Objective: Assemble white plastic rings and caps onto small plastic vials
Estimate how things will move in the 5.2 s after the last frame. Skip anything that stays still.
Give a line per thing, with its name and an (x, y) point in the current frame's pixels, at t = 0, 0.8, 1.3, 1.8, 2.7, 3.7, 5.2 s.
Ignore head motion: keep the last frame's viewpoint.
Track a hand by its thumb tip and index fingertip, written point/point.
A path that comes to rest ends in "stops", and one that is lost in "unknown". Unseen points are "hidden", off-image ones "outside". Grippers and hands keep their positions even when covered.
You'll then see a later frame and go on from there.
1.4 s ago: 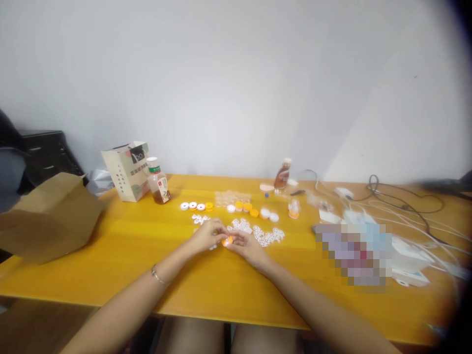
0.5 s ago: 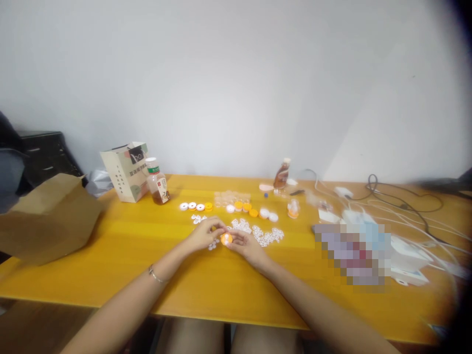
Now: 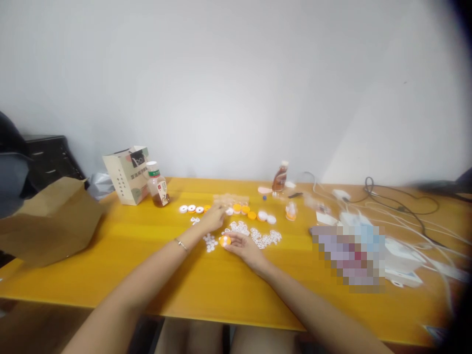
white round cap: (229, 211) (219, 224) (224, 232) (226, 235) (227, 239) (225, 238) (232, 258)
left hand: (224, 216)/(231, 210) (215, 226)/(215, 224) (223, 235)/(220, 234) (225, 240)/(226, 236) (228, 243)/(229, 236) (227, 245)/(227, 236) (228, 230)/(229, 232)
right hand: (225, 246)/(224, 236) (226, 245)/(225, 234) (227, 242)/(227, 233) (227, 244)/(227, 232) (231, 245)/(231, 232) (228, 244)/(229, 234) (251, 221)/(251, 220)

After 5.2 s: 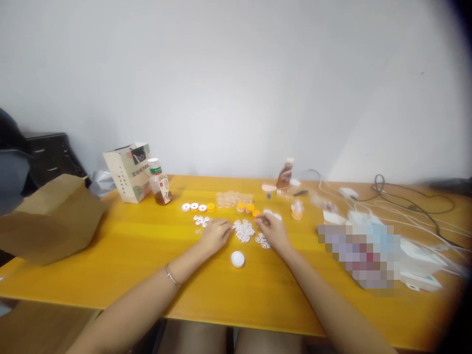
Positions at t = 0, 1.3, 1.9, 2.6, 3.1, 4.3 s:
right hand: (256, 220)/(256, 219) (240, 232)/(236, 236) (241, 232)/(241, 238) (240, 235)/(239, 239) (239, 234)/(239, 239) (249, 224)/(250, 221)

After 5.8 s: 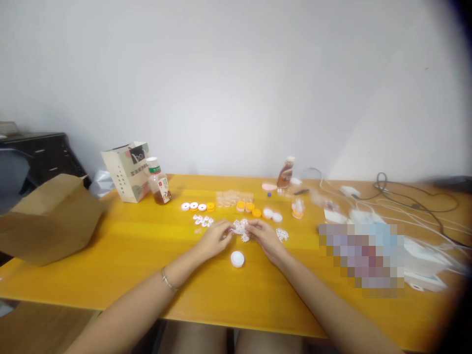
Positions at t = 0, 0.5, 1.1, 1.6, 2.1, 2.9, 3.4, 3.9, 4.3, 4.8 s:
small white plastic insert: (232, 229) (232, 228) (236, 231) (236, 232) (237, 232) (236, 231) (235, 232) (229, 227) (234, 235) (237, 243)
left hand: (232, 233)/(237, 230) (234, 231)/(237, 226) (236, 233)/(240, 228) (235, 232)/(241, 227) (234, 231)/(240, 227) (236, 231)/(238, 228) (237, 233)/(235, 231) (232, 228)/(233, 225) (234, 234)/(238, 233) (238, 245)/(244, 243)
right hand: (247, 225)/(248, 224) (245, 227)/(247, 226) (240, 233)/(241, 233) (240, 233)/(241, 234) (241, 233)/(241, 233) (240, 233)/(241, 234) (239, 234)/(239, 235) (241, 251)/(241, 241) (240, 264)/(238, 252) (238, 256)/(237, 247)

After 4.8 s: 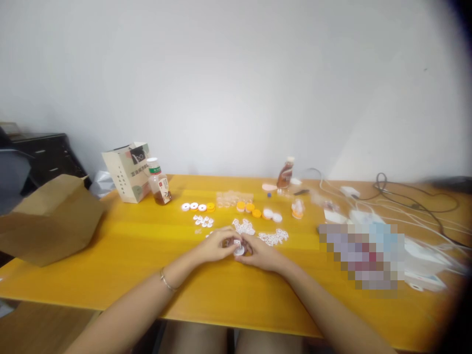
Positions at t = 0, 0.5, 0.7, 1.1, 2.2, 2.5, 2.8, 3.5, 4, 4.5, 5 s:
white round cap: (239, 251) (239, 250) (239, 252) (239, 251) (237, 246) (237, 247) (241, 236) (242, 238) (242, 236) hidden hidden
small white plastic insert: (237, 243) (237, 243) (238, 245) (238, 245) (236, 241) (236, 241) (240, 229) hidden hidden hidden hidden
clear plastic vial: (221, 201) (221, 201) (221, 201) (221, 201) (222, 201) (222, 201) (229, 210) (238, 228) stops
left hand: (238, 246)/(244, 243) (239, 247)/(241, 246) (240, 248)/(241, 247) (239, 248)/(241, 247) (223, 203)/(226, 200) (224, 203)/(226, 200) (231, 213)/(230, 205) (240, 233)/(240, 222) stops
right hand: (238, 256)/(237, 247) (239, 257)/(239, 250) (239, 256)/(237, 249) (238, 256)/(236, 249) (236, 252)/(239, 249) (235, 252)/(238, 247) (239, 239)/(237, 230) (239, 239)/(235, 234) (239, 237)/(233, 229) (238, 235)/(232, 232) (237, 236)/(232, 234)

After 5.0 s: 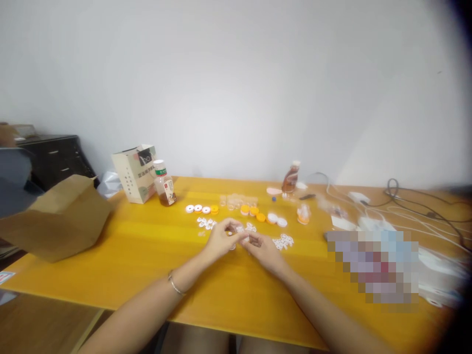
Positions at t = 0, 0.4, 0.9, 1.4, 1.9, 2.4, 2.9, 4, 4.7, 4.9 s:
right hand: (241, 240)/(236, 237) (239, 239)/(235, 238) (241, 238)/(239, 239) (242, 238)/(236, 235) (242, 240)/(238, 236) (240, 244)/(236, 244) (241, 240)/(236, 232) (241, 240)/(238, 232) (245, 239)/(244, 244) (242, 240)/(240, 240)

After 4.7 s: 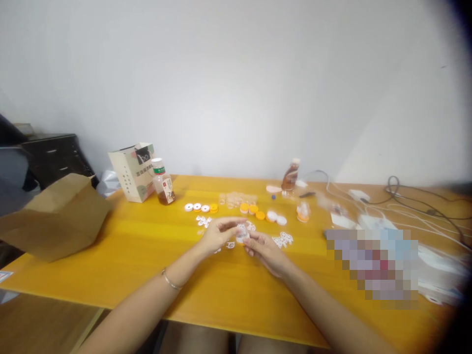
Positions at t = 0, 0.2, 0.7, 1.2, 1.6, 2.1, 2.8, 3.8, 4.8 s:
orange round base: hidden hidden (242, 248) hidden hidden hidden (242, 245) (243, 252) (249, 240)
left hand: (243, 230)/(247, 219) (242, 229)/(244, 220) (241, 232)/(246, 226) (242, 234)/(239, 231) (241, 229)/(240, 223) (244, 231)/(237, 227) (238, 227)/(244, 221) (239, 231)/(248, 228) (238, 223)/(243, 219)
right hand: (244, 238)/(243, 243) (242, 239)/(239, 239) (246, 243)/(246, 247) (238, 240)/(234, 234) (240, 238)/(235, 233) (241, 238)/(239, 225) (245, 237)/(244, 244) (249, 244)/(243, 248) (252, 229)/(243, 233)

